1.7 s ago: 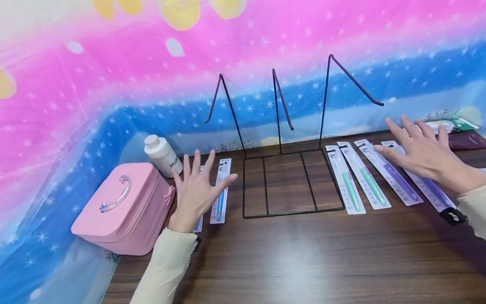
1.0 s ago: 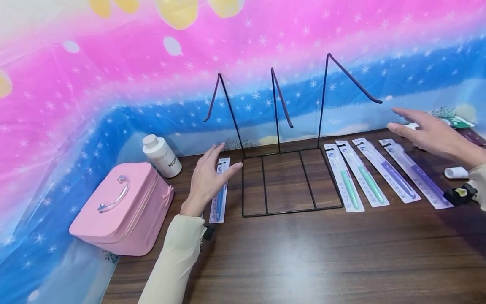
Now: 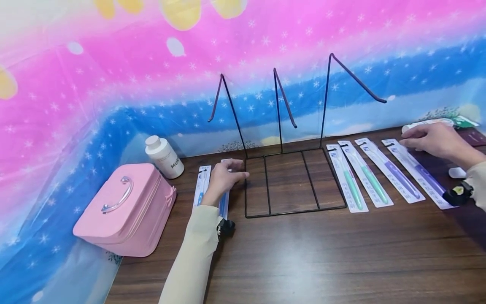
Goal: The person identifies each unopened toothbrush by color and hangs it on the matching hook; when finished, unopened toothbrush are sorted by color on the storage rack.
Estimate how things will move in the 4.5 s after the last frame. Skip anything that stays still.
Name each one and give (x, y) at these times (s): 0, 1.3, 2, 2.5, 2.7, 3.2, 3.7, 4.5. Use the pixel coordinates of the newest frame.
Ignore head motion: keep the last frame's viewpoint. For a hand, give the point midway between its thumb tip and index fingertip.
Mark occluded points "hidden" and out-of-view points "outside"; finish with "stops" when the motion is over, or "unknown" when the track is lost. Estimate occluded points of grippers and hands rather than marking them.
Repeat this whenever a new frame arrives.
packaged purple toothbrush: (419, 173) (417, 172) (422, 158) (407, 140) (404, 137) (397, 145) (382, 145) (357, 125)
left hand: (241, 167) (242, 176) stops
right hand: (389, 140) (392, 149) (396, 133) (396, 116) (401, 113) (398, 116) (382, 120) (357, 111)

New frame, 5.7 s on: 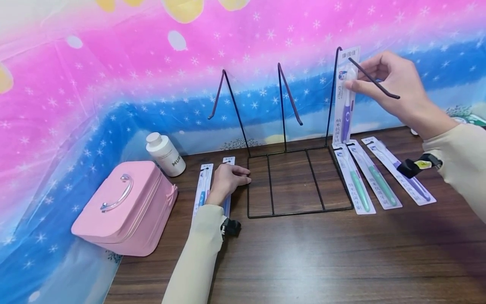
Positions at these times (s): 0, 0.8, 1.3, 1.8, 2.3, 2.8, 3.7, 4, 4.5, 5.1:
packaged purple toothbrush: (396, 168) (396, 168) (396, 168) (396, 168) (403, 170) (413, 161) (414, 137) (422, 132) (416, 145) (395, 144)
right hand: (343, 84) (365, 104) (372, 125) (366, 141) (367, 147) (379, 133) (396, 107) (411, 102) (403, 111) (387, 115)

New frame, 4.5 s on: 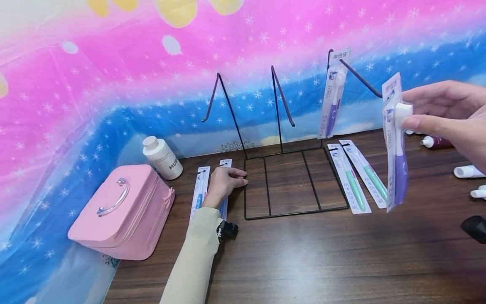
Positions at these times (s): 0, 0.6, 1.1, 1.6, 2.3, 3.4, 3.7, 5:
packaged purple toothbrush: (396, 144) (380, 143) (359, 125) (346, 113) (339, 103) stops
packaged green toothbrush: (367, 173) (367, 173) (367, 173) (367, 173) (367, 173) (367, 173) (367, 173) (390, 165)
right hand: (393, 111) (377, 115) (359, 105) (346, 94) (339, 86) (349, 120) (346, 139) (369, 135)

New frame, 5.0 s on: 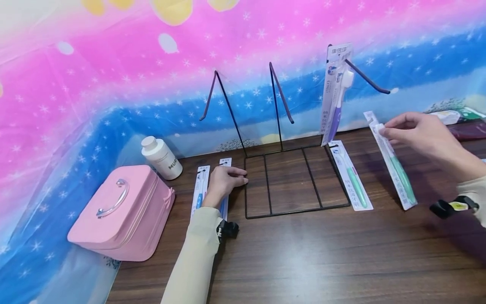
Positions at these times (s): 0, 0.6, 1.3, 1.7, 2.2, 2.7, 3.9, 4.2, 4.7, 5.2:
packaged green toothbrush: (392, 160) (401, 142) (358, 157) (332, 167) (304, 163) (297, 156) (279, 120) (277, 115) (276, 111) (280, 111)
right hand: (370, 131) (395, 115) unknown

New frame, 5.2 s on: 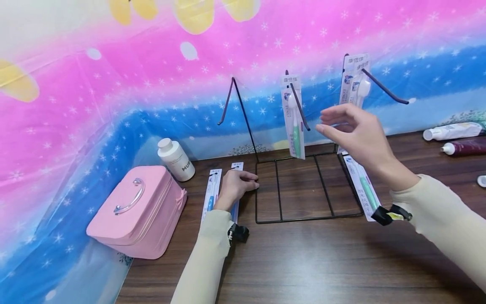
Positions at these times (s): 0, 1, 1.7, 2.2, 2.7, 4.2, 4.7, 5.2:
packaged green toothbrush: (363, 183) (363, 183) (363, 183) (365, 182) (375, 179) (400, 139) (397, 138) (392, 136)
right hand: (312, 123) (355, 148) (344, 154) (345, 158) (352, 152) (402, 108) unknown

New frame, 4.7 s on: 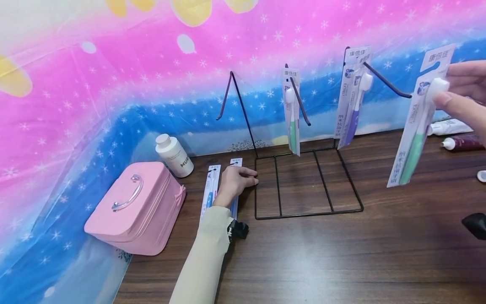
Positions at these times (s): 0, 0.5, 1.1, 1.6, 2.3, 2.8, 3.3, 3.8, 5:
packaged green toothbrush: (402, 133) (398, 131) (337, 160) (316, 165) (303, 136) (300, 125) (299, 123) (294, 119) (294, 119)

